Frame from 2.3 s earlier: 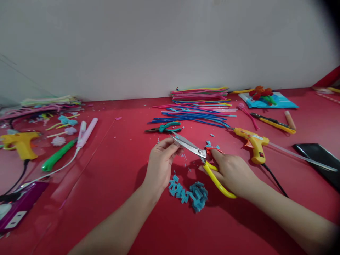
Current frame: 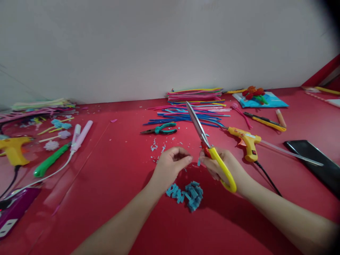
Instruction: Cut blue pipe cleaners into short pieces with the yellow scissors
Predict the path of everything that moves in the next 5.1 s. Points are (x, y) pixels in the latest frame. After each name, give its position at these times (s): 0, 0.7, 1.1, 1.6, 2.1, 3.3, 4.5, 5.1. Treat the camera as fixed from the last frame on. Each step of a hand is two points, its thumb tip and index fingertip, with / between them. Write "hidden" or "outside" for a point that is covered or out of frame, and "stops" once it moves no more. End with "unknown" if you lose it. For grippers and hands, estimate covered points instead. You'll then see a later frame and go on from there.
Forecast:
yellow-handled scissors: (209, 147) (207, 148) (203, 155) (199, 158) (200, 158) (211, 146) (210, 149) (205, 154)
short blue pipe cleaner piece: (199, 162) (196, 160) (183, 147) (172, 138) (171, 137) (191, 153) (198, 163) (184, 148)
left hand: (173, 157)/(172, 160) (178, 161)/(179, 163) (166, 150)/(166, 149) (156, 145)/(157, 144) (155, 144)/(156, 142) (173, 155)/(175, 157) (181, 165)/(183, 166) (168, 152)/(166, 152)
right hand: (184, 160)/(185, 162) (180, 160)/(181, 158) (179, 165)/(188, 161) (181, 167)/(189, 162) (182, 166)/(191, 163) (183, 157)/(182, 157) (182, 162)/(184, 162) (183, 164)/(191, 161)

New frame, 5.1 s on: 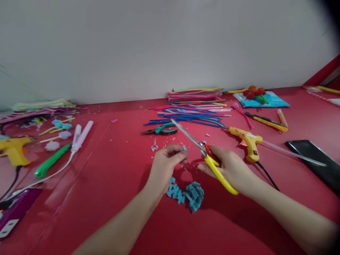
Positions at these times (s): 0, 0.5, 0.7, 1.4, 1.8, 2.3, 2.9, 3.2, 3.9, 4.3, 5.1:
yellow-handled scissors: (206, 154) (201, 157) (201, 157) (201, 158) (201, 158) (204, 157) (217, 144) (208, 153) (220, 145) (220, 143) (218, 138)
short blue pipe cleaner piece: (185, 149) (173, 139) (173, 138) (173, 138) (178, 143) (185, 150) (199, 163) (198, 163) (203, 160) (200, 159) hidden
left hand: (168, 153)/(167, 152) (157, 146)/(158, 144) (157, 146)/(157, 144) (157, 145)/(157, 143) (157, 145)/(158, 142) (167, 152)/(166, 153) (175, 165)/(178, 168) (176, 166)/(179, 167) (176, 159)/(177, 168) (181, 162)/(183, 166) (162, 154)/(163, 154)
right hand: (184, 164)/(192, 161) (183, 165)/(191, 161) (184, 166)/(192, 161) (184, 166)/(193, 163) (184, 165)/(194, 163) (184, 162)/(188, 164) (188, 157)/(192, 159) (185, 162)/(189, 163) (188, 156)/(192, 160) (188, 154)/(189, 157) (200, 145)/(205, 147)

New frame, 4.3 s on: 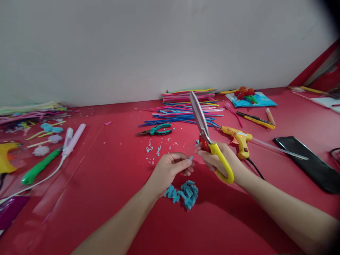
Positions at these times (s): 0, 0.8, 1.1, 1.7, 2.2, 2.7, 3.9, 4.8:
yellow-handled scissors: (210, 142) (209, 137) (214, 131) (215, 134) (214, 135) (213, 137) hidden (206, 150)
short blue pipe cleaner piece: hidden hidden hidden hidden (167, 178) (167, 178) (166, 178) (181, 155)
left hand: (174, 161)/(176, 165) (156, 155)/(157, 154) (162, 156)/(160, 146) (179, 150)/(169, 130) (162, 152)/(156, 129) (171, 143)/(162, 123) (147, 172)/(146, 178) (160, 156)/(158, 152)
right hand: (180, 153)/(181, 156) (193, 144)/(198, 146) (194, 140)/(196, 143) (193, 142)/(194, 144) (191, 143)/(194, 145) (190, 144)/(194, 146) unknown

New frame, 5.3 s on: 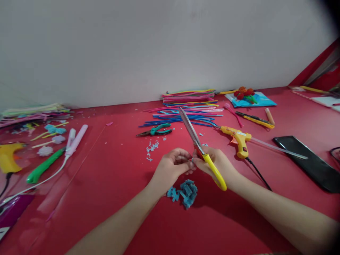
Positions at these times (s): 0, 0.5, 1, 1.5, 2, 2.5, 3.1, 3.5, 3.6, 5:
yellow-handled scissors: (203, 154) (198, 152) (191, 156) (191, 157) (191, 156) (191, 157) (191, 157) (191, 157) (191, 157) (203, 143)
short blue pipe cleaner piece: (192, 160) (180, 150) (171, 145) (162, 140) (164, 141) (164, 141) (162, 140) (161, 139) (161, 139) (190, 161)
left hand: (175, 163)/(171, 158) (163, 153)/(162, 153) (149, 147)/(149, 146) (146, 146)/(148, 146) (147, 148)/(148, 144) (146, 147)/(148, 146) (146, 146)/(148, 146) (145, 146)/(148, 145) (145, 146)/(148, 145) (171, 163)/(175, 168)
right hand: (179, 160)/(180, 162) (179, 160)/(183, 157) (176, 166)/(184, 159) (175, 168)/(184, 160) (177, 165)/(182, 155) (175, 168)/(183, 157) (175, 168)/(184, 160) (175, 168)/(184, 161) (175, 167)/(184, 160) (175, 156)/(174, 160)

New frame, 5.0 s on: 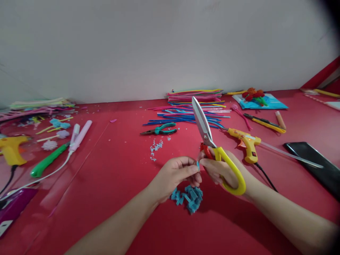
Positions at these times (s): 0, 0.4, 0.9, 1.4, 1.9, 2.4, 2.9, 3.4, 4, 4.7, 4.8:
yellow-handled scissors: (214, 147) (208, 150) (200, 157) (199, 159) (199, 159) (199, 159) (200, 159) (200, 160) (212, 148) (206, 156) (206, 153)
short blue pipe cleaner piece: (198, 165) (200, 167) (176, 145) (171, 140) (171, 140) (170, 140) hidden hidden (194, 161) (196, 167) (195, 164)
left hand: (179, 167)/(183, 172) (182, 169)/(182, 171) (160, 150)/(161, 150) (154, 147)/(158, 147) (155, 147)/(158, 147) (155, 147)/(158, 145) (155, 147)/(158, 145) (154, 147)/(157, 145) (176, 162)/(179, 166) (178, 168)/(180, 168) (176, 166)/(178, 165)
right hand: (183, 159)/(181, 163) (182, 163)/(185, 167) (182, 165)/(190, 160) (183, 167)/(191, 163) (183, 167)/(192, 164) (183, 169)/(192, 165) (183, 168)/(193, 165) (184, 169)/(193, 165) (182, 158)/(181, 159) (183, 165)/(187, 166) (182, 164)/(187, 165)

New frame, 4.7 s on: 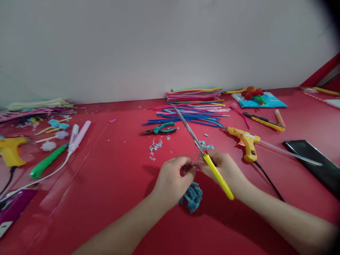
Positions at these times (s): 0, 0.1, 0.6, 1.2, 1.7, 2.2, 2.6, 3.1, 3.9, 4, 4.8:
yellow-handled scissors: (205, 154) (206, 152) (198, 159) (198, 158) (198, 159) (198, 158) (208, 149) (205, 155) (198, 158) stops
short blue pipe cleaner piece: (195, 166) (194, 163) (182, 153) (167, 141) (167, 140) (180, 149) (191, 156) (197, 166) (169, 140) stops
left hand: (177, 168)/(179, 167) (175, 165)/(177, 165) (156, 148)/(156, 147) (152, 147)/(154, 146) (152, 147)/(154, 145) (152, 147)/(153, 145) (171, 158)/(175, 160) (180, 168)/(179, 167) (153, 147)/(154, 148) stops
right hand: (182, 165)/(186, 165) (182, 163)/(187, 164) (181, 168)/(186, 160) (182, 167)/(189, 162) (182, 167)/(190, 164) (183, 167)/(193, 164) (181, 158)/(181, 160) (182, 165)/(185, 166) (182, 167)/(188, 162) (182, 167)/(188, 161) (182, 168)/(190, 164)

